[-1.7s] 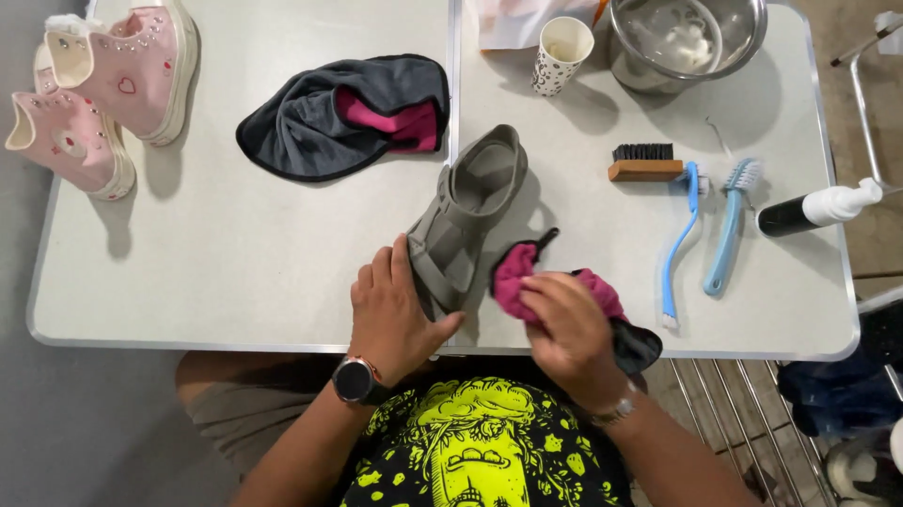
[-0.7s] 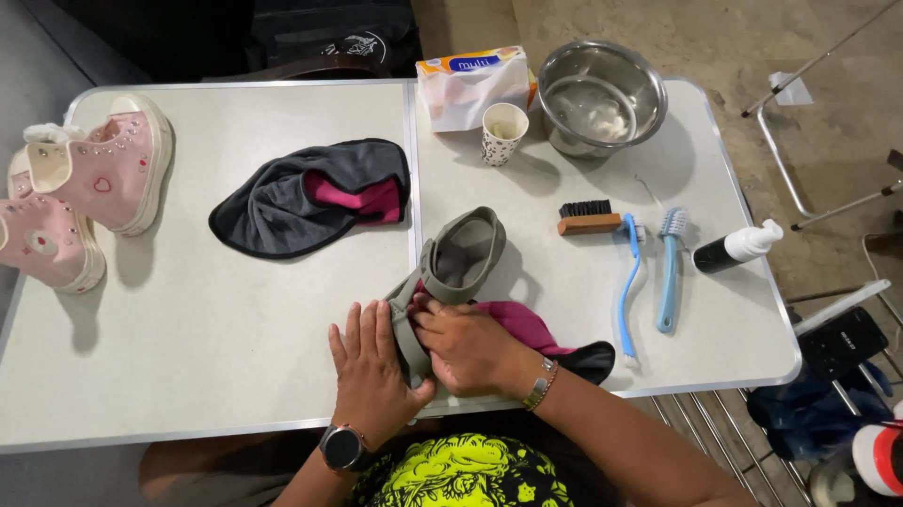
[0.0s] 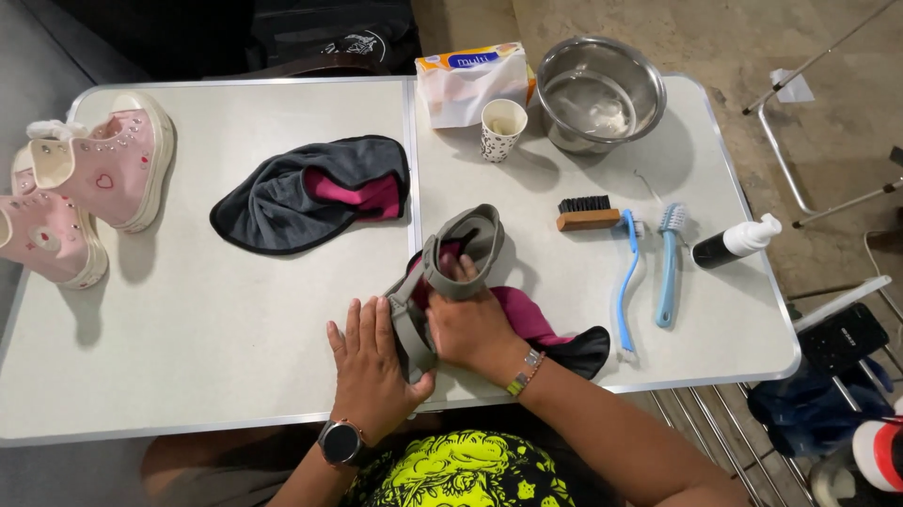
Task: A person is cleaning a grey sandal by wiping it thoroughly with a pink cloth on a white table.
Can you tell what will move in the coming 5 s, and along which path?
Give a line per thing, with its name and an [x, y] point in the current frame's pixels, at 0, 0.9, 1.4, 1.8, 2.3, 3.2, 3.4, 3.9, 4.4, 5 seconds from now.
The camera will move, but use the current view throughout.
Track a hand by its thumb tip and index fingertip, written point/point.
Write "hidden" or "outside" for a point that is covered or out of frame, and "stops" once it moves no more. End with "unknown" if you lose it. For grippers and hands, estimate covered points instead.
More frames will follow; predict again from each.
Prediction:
pink and dark grey cloth: [519, 318] [520, 317] [509, 315] [506, 314] [529, 320] [491, 360] [491, 362] [489, 364] [489, 364] [509, 361]
left hand: [431, 375]/[385, 301] [425, 387]/[406, 344] [423, 394]/[412, 381] [420, 395]/[403, 356] [426, 396]/[401, 379] [358, 393]/[380, 342] [360, 350]/[377, 300] [379, 325]/[400, 266] [371, 318]/[396, 269] [371, 320]/[395, 262]
right hand: [429, 315]/[432, 308] [429, 330]/[430, 300] [436, 348]/[424, 347] [451, 356]/[443, 364] [486, 348]/[458, 335] [396, 397]/[376, 360] [395, 392]/[385, 371] [399, 403]/[381, 364] [402, 391]/[383, 361] [465, 417]/[432, 432]

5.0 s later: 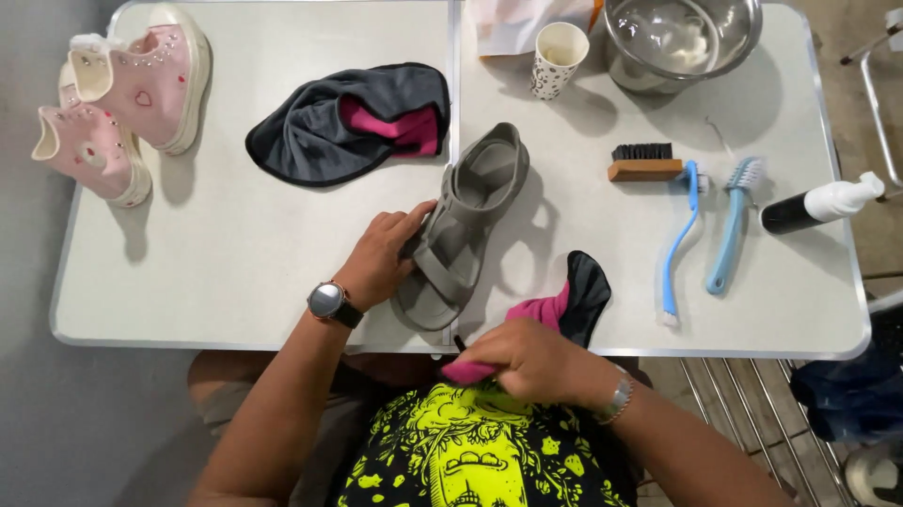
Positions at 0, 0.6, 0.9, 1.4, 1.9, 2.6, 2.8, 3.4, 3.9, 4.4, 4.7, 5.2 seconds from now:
grey sandal: [460, 228] [471, 223] [469, 221] [470, 224] [474, 231] [476, 233] stops
pink and dark grey cloth: [543, 314] [553, 279] [551, 272] [548, 273] [556, 278] [561, 281] [568, 285] [563, 279] stops
left hand: [402, 261]/[431, 203] [412, 285]/[420, 215] [425, 293]/[425, 224] [423, 291]/[430, 224] [425, 293]/[433, 229] [441, 311]/[436, 228] [444, 313]/[440, 231] [444, 314]/[438, 230] [443, 317]/[438, 232] stops
right hand: [492, 365]/[458, 376] [458, 276]/[441, 254] [458, 245]/[448, 221] [452, 247]/[449, 245] [471, 269]/[455, 276] [465, 278]/[471, 298] [481, 259]/[464, 254] [476, 274]/[468, 281] [468, 292]/[461, 299] [465, 273]/[449, 261] [476, 310]/[471, 308] [459, 282]/[441, 273]

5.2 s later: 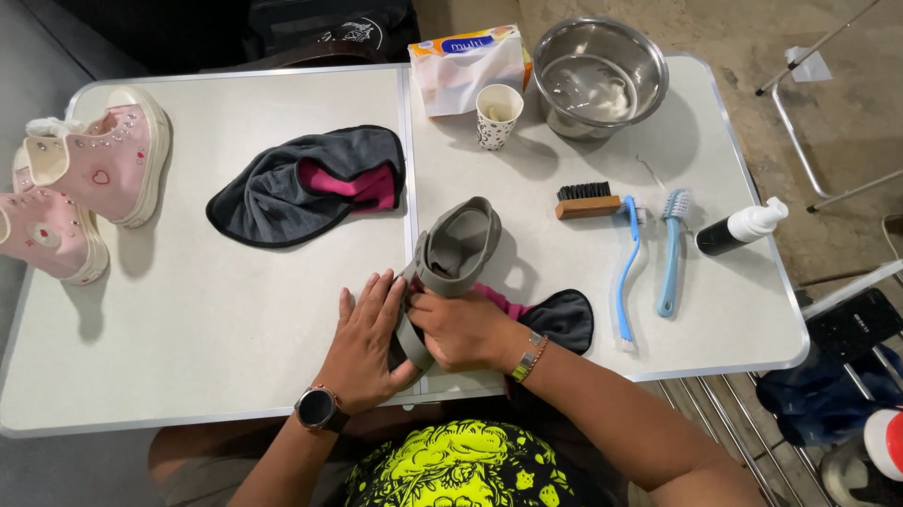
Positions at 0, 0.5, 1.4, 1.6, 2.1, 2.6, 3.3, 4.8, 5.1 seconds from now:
grey sandal: [439, 282] [437, 283] [441, 280] [442, 283] [434, 281] [413, 284] [402, 305] stops
pink and dark grey cloth: [516, 311] [520, 312] [518, 308] [518, 309] [528, 316] [533, 331] [550, 333] stops
left hand: [416, 363]/[403, 281] [413, 365]/[405, 280] [404, 357]/[404, 282] [397, 351]/[402, 283] [380, 336]/[392, 282] [415, 361]/[386, 302] [432, 369]/[425, 319] stops
right hand: [421, 326]/[403, 318] [438, 329]/[420, 305] [422, 341]/[417, 339] [427, 354]/[428, 353] [471, 329]/[445, 316] [453, 354]/[442, 345] [488, 350]/[467, 349] [495, 351]/[467, 342] [478, 345]/[459, 341]

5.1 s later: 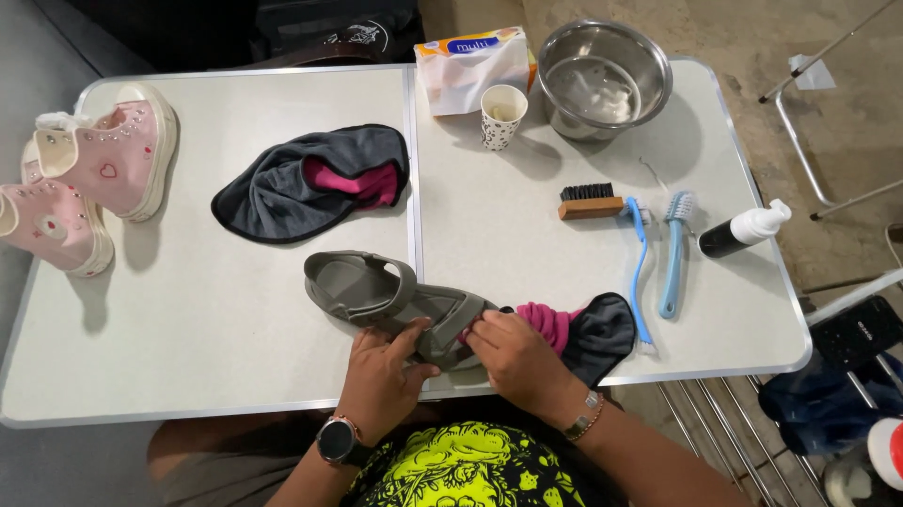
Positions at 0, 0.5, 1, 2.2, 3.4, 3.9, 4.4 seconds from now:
pink and dark grey cloth: [553, 331] [549, 337] [551, 329] [562, 319] [558, 325] [526, 318] [516, 327]
left hand: [437, 368]/[427, 321] [433, 367]/[427, 319] [437, 367]/[426, 319] [439, 367]/[425, 319] [405, 345]/[409, 344] [392, 327]/[386, 312] [363, 315]/[376, 307]
right hand: [480, 344]/[461, 339] [470, 358]/[446, 360] [485, 343]/[465, 348] [505, 346]/[495, 349] [462, 314]/[449, 318] [423, 341]/[413, 339] [432, 360]/[426, 372]

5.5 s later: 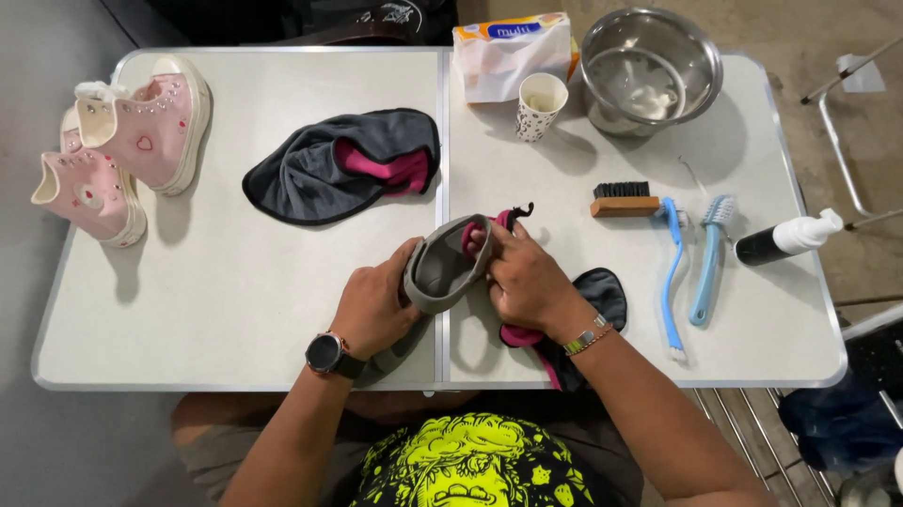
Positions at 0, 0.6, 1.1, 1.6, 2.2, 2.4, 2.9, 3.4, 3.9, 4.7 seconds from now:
pink and dark grey cloth: [550, 317] [556, 324] [555, 323] [572, 299] [527, 318] [524, 318] stops
left hand: [424, 297]/[418, 232] [424, 301]/[418, 235] [426, 295]/[416, 241] [419, 279]/[414, 243] [403, 286]/[415, 259] [401, 292]/[407, 262] [400, 295]/[404, 263] [398, 296]/[405, 264] [394, 297]/[398, 264] [386, 405]/[390, 369]
right hand: [488, 279]/[481, 265] [506, 294]/[458, 256] [503, 275]/[480, 268] [491, 312]/[482, 299] [419, 337]/[408, 318] [423, 336]/[411, 314] [421, 318]/[416, 281] [431, 360]/[410, 346] [454, 366]/[429, 353] [454, 362]/[426, 348]

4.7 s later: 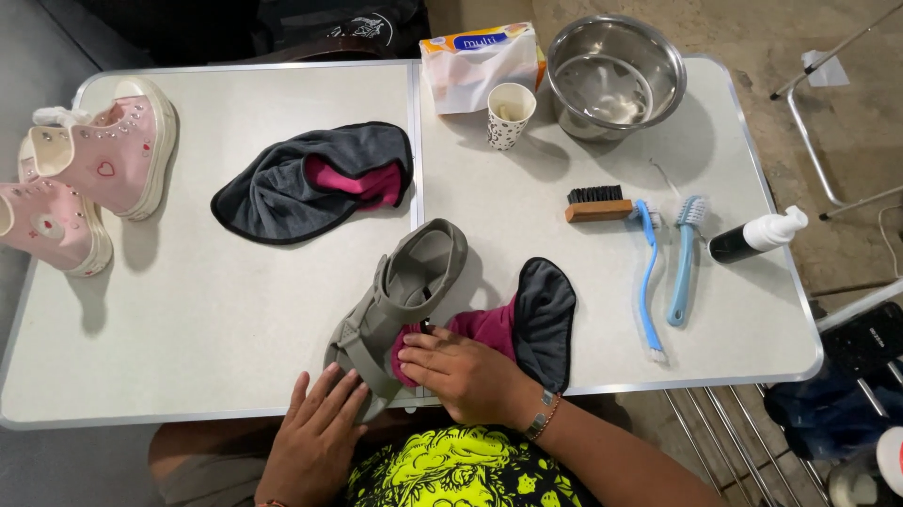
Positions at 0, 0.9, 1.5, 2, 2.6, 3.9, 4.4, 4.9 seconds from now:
grey sandal: [399, 310] [394, 305] [400, 302] [393, 301] [389, 307] [393, 407] [401, 426] [388, 423]
pink and dark grey cloth: [494, 328] [492, 328] [491, 330] [485, 316] [483, 329] [472, 366] [475, 381] [478, 388]
left hand: [366, 426]/[368, 389] [393, 426]/[387, 381] [407, 418]/[399, 342] [411, 414]/[400, 337] [362, 316]/[393, 287] [387, 370]/[397, 373] [413, 395]/[402, 404] [368, 398]/[381, 407]
right hand: [431, 379]/[401, 367] [431, 379]/[400, 364] [430, 378]/[404, 364] [445, 314]/[452, 289] [397, 314]/[408, 303] [439, 360]/[427, 371] [427, 398]/[450, 400] [437, 362]/[449, 367]

